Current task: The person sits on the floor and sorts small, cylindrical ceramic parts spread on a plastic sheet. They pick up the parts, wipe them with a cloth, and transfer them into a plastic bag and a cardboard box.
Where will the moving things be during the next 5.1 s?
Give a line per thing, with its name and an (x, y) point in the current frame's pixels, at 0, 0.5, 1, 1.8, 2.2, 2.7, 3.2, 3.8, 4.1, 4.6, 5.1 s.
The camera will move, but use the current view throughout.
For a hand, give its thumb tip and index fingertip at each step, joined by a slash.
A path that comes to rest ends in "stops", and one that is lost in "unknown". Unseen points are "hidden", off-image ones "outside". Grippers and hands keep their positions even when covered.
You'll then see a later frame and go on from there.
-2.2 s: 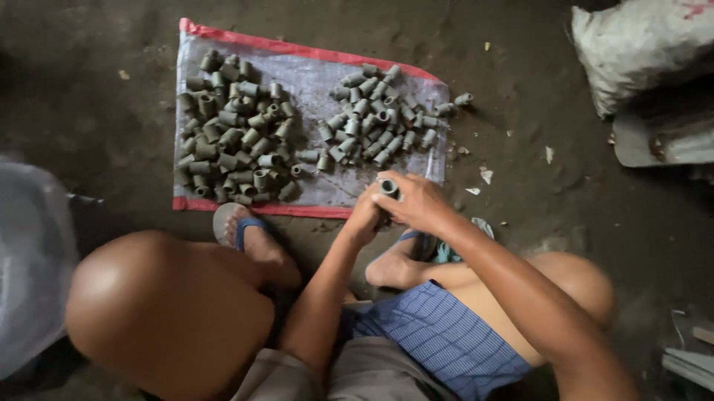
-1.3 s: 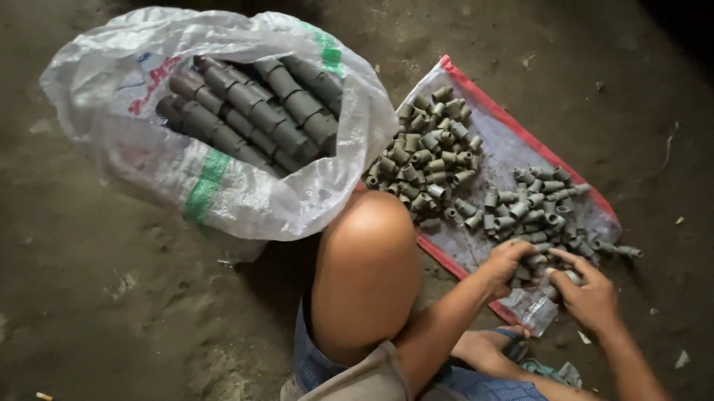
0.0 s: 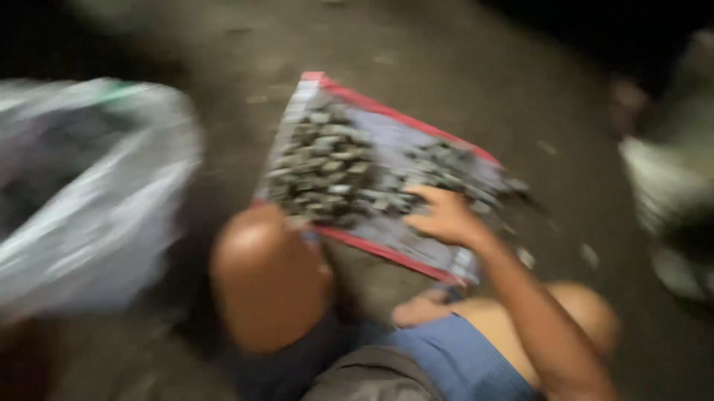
gray pipe fitting: (427, 212) (443, 231) (411, 257) (416, 250) (466, 201) (542, 126) hidden hidden hidden hidden hidden
dark gray pipe fitting: (273, 271) (345, 252) (393, 239) (404, 241) hidden hidden hidden hidden hidden hidden hidden
small bunch of gray pipe fittings: hidden hidden hidden hidden hidden hidden hidden (431, 229) (418, 220) (421, 225) (429, 227)
left hand: (168, 225)/(140, 224) (372, 174)/(365, 181) (391, 219)/(391, 230) (416, 233)/(412, 233) (432, 247)/(434, 240) (403, 246)/(400, 241) (398, 234)/(398, 232) (389, 203)/(387, 194) (381, 210)/(383, 194) (371, 219)/(374, 208) (369, 225)/(373, 207)
right hand: (410, 220)/(405, 192) (429, 234)/(428, 234) (419, 235)/(409, 239) (420, 241)/(412, 244) (419, 244)/(410, 253) (536, 171)/(525, 182) (406, 205)/(409, 188) (432, 217)/(429, 220) (402, 220)/(415, 216) (428, 220)/(414, 219) (434, 221)/(424, 220)

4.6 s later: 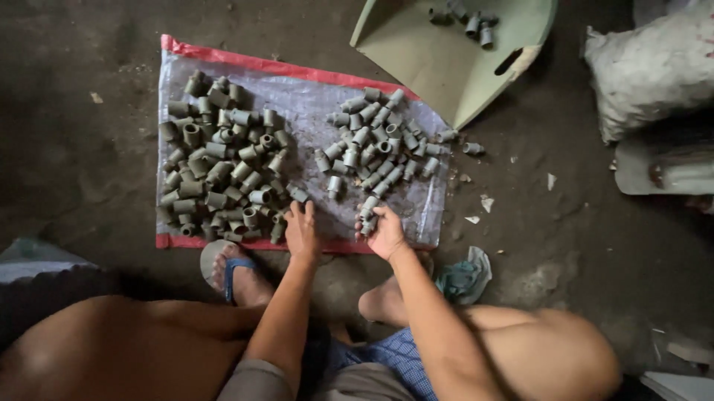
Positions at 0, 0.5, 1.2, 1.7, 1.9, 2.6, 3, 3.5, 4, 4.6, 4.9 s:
small bunch of gray pipe fittings: hidden hidden (398, 146) (397, 144) (400, 153) (334, 219) (365, 230) (391, 235) (430, 195) hidden hidden
left hand: (309, 222)/(310, 207) (308, 230)/(307, 208) (330, 263)/(314, 212) (319, 253)/(314, 217) (325, 258)/(315, 215) (347, 221)/(334, 223) (380, 234)/(369, 224) (401, 240)/(396, 233) (423, 213)/(422, 197) (379, 158)/(380, 120) (378, 158)/(380, 125)
right hand: (374, 208)/(359, 208) (381, 209)/(370, 207) (397, 160)/(406, 138) (402, 151)/(405, 138) (409, 159)/(409, 151) (344, 229)/(343, 225) (390, 281)/(388, 251) (478, 238)/(469, 215) (435, 175)/(421, 180) (412, 102)/(414, 86) (385, 93)/(387, 84)

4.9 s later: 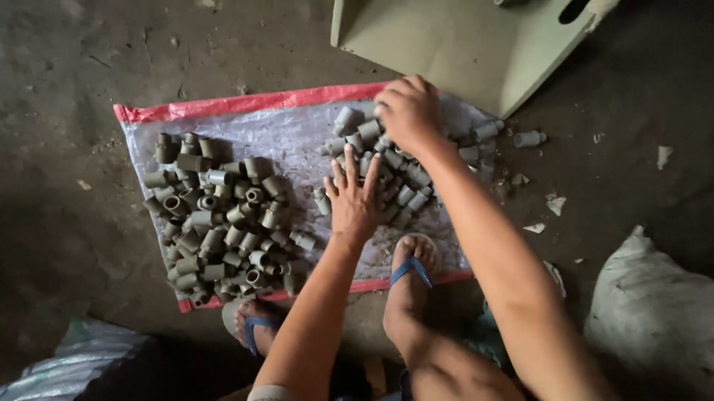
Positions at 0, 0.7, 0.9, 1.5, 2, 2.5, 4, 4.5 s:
gray pipe fitting: (383, 109) (408, 116) (443, 170) (447, 222) (419, 214) hidden hidden hidden
right hand: (378, 111)/(377, 99) (402, 130)/(399, 121) (456, 181)/(421, 175) (442, 243)/(437, 210) (418, 233)/(417, 219) (523, 139)/(529, 115) (468, 173)/(469, 151) (472, 171)/(489, 156)

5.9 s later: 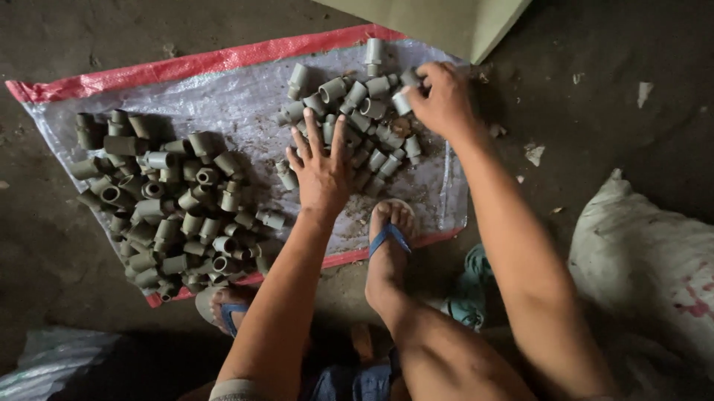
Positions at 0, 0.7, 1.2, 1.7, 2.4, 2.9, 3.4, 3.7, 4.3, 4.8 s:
gray pipe fitting: (374, 55) (374, 55) (411, 79) hidden hidden hidden hidden hidden hidden hidden
gray pipe fitting: (299, 79) (299, 79) (297, 78) (330, 65) hidden hidden hidden hidden hidden hidden
gray pipe fitting: hidden (417, 110) (426, 105) (433, 102) hidden hidden hidden hidden hidden hidden
gray pipe fitting: hidden hidden (416, 148) (416, 148) (416, 148) (416, 148) (416, 148) (416, 148) (439, 127) hidden
left hand: (349, 160)/(340, 119) (350, 156)/(340, 118) (304, 97)/(300, 63) (348, 66)/(341, 58) (323, 109)/(336, 92) (367, 27)/(358, 19) (355, 114)/(349, 98) (355, 116)/(351, 99) (382, 97)/(390, 72) (366, 148)/(368, 122)
right hand: (411, 86)/(418, 80) (400, 27)/(404, 26) (412, 62)/(415, 59) (427, 116)/(441, 104) (400, 93)/(400, 67) (438, 73)/(441, 82) (380, 120)/(386, 104) (459, 62)/(453, 75) (444, 121)/(454, 138) (404, 150)/(403, 129)

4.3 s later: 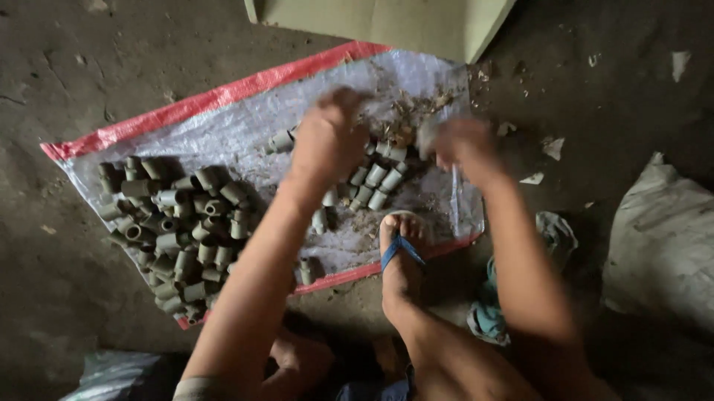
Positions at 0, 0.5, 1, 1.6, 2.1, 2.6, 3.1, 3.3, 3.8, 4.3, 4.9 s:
gray pipe fitting: (393, 178) (393, 178) (393, 178) (419, 132) hidden hidden hidden hidden hidden hidden hidden
gray pipe fitting: hidden hidden hidden hidden hidden (379, 180) (377, 181) (387, 191) (411, 51) hidden hidden
gray pipe fitting: hidden hidden hidden hidden hidden hidden hidden hidden hidden (345, 73) (439, 31)
left hand: (362, 117)/(366, 92) (362, 165)/(361, 140) (357, 53)/(331, 20) (340, 171)/(333, 160) (314, 177)/(312, 150) (304, 118)/(295, 77) (292, 173)/(287, 140) (291, 177)/(292, 146) (308, 130)/(306, 104) (316, 80)/(293, 51) (355, 188)/(355, 168)
right hand: (431, 132)/(445, 148) (398, 164)/(395, 143) (482, 82)/(465, 70) (420, 165)/(426, 137) (380, 220)/(374, 187) (384, 222)/(396, 206) (387, 192)/(380, 173) (392, 202)/(388, 179) (419, 112)/(440, 88) (364, 188)/(370, 167) (386, 172)/(393, 163)

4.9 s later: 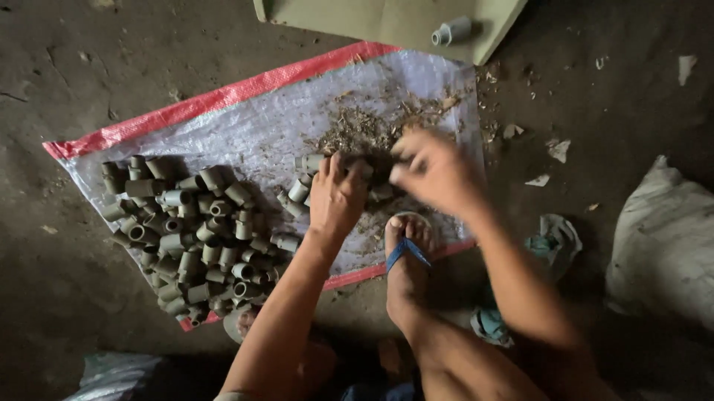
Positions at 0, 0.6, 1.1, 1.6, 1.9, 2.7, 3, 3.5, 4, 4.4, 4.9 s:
gray pipe fitting: (452, 32) (452, 32) (452, 32) (452, 32) (452, 32) (441, 42) (415, 133) hidden hidden hidden hidden
gray pipe fitting: hidden (386, 157) (440, 93) hidden hidden hidden hidden hidden hidden hidden hidden
gray pipe fitting: hidden hidden (347, 180) (363, 184) hidden hidden hidden hidden hidden hidden hidden
gray pipe fitting: hidden hidden (295, 181) (288, 192) (339, 153) hidden hidden hidden hidden hidden hidden
gray pipe fitting: hidden hidden hidden hidden hidden hidden hidden (348, 192) (358, 190) (367, 188) hidden
gray pipe fitting: hidden hidden hidden hidden hidden hidden hidden (325, 181) (320, 182) outside hidden
left hand: (360, 186)/(361, 167) (376, 174)/(372, 152) (307, 187)/(290, 164) (297, 191)/(292, 179) (328, 159)/(314, 128) (318, 175)/(306, 153) (330, 169)/(312, 156) (339, 110)/(329, 78) (330, 193)/(329, 179) (358, 58)/(324, 2) (333, 237)/(325, 208)
right hand: (394, 172)/(401, 162) (401, 156)/(415, 104) (456, 122)/(415, 107) (361, 201)/(353, 172) (385, 169)/(392, 96) (437, 53)/(440, 24) (421, 120)/(414, 119) (367, 195)/(360, 178) (360, 206)/(351, 184) (366, 193)/(362, 177) (353, 237)/(337, 196)

